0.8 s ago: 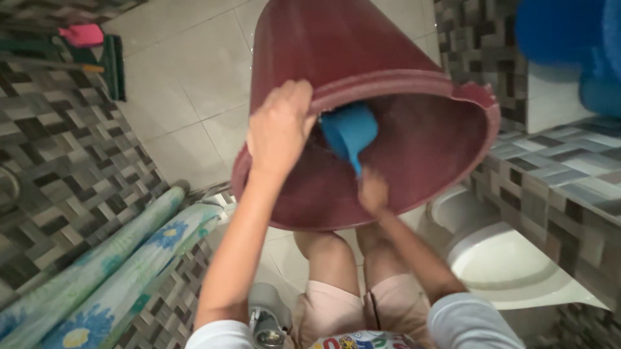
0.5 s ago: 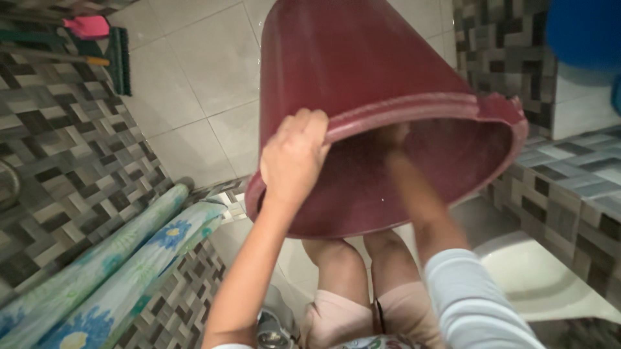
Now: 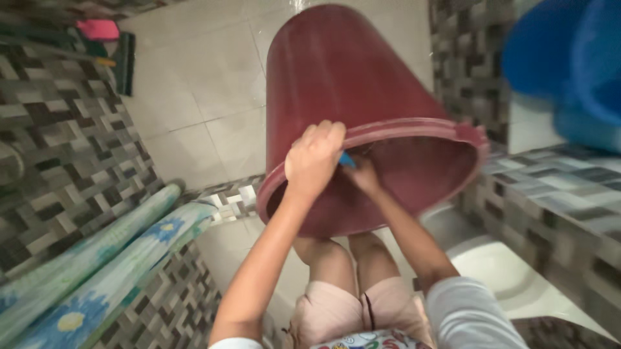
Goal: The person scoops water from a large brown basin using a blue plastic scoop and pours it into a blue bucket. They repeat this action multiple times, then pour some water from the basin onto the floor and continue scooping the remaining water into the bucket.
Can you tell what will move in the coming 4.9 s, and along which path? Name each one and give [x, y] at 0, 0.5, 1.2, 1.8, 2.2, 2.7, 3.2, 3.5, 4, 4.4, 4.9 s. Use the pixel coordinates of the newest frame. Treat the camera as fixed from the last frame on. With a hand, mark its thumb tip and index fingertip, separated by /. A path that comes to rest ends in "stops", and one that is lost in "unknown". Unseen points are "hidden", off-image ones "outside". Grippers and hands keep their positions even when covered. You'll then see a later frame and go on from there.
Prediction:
large maroon plastic basin: [361, 126] [354, 145] [350, 152] [347, 145] [353, 145] [349, 159] [365, 153] [374, 149] [342, 150] [284, 158] [267, 163]
light blue plastic scoop: [346, 160] [460, 195] [468, 62] [438, 45] [423, 18] [479, 185] [370, 184] [358, 190] [327, 199] [267, 204] [281, 181]
left hand: [337, 143]/[335, 138] [348, 137]/[343, 129] [358, 133]/[358, 132] [374, 121]/[374, 123] [376, 122]/[378, 122] [365, 128]/[365, 131] [319, 162]/[325, 141] [281, 210]/[269, 210] [241, 212]/[230, 214] [190, 202]/[177, 205] [227, 201]/[219, 193]
right hand: [347, 168]/[347, 164] [500, 268]/[495, 256] [515, 111]/[532, 108] [482, 93]/[500, 79] [470, 94]/[476, 83] [436, 226]/[447, 219] [390, 226]/[389, 212] [383, 227]/[381, 214] [353, 233]/[352, 222] [289, 242]/[291, 232] [293, 213]/[295, 209]

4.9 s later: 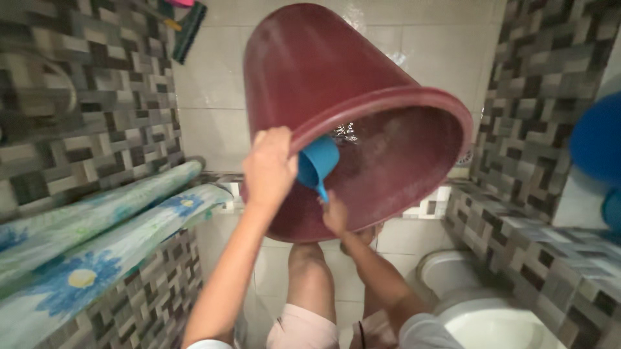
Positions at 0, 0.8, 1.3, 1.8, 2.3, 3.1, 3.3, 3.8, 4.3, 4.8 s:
large maroon plastic basin: [344, 121] [350, 107] [352, 107] [347, 111] [340, 106] [337, 97] [334, 98] [340, 100] [360, 91] [344, 82]
light blue plastic scoop: [316, 162] [344, 159] [368, 157] [551, 108] outside outside outside [402, 133] [405, 104] [391, 66]
left hand: [291, 153]/[287, 141] [312, 130]/[314, 118] [328, 119]/[329, 111] [344, 102]/[348, 98] [357, 95]/[362, 90] [374, 79]/[377, 78] [375, 78]/[378, 76] [373, 72]/[374, 73] [266, 136]/[252, 109] [237, 150]/[227, 154]
right hand: [322, 196]/[324, 193] [353, 126]/[354, 128] [403, 210]/[397, 203] [580, 189]/[581, 192] [517, 46]/[534, 24] [440, 14]/outside [464, 46]/[472, 19] [417, 194]/[420, 180] [459, 140]/[446, 126] [453, 118]/[437, 101]

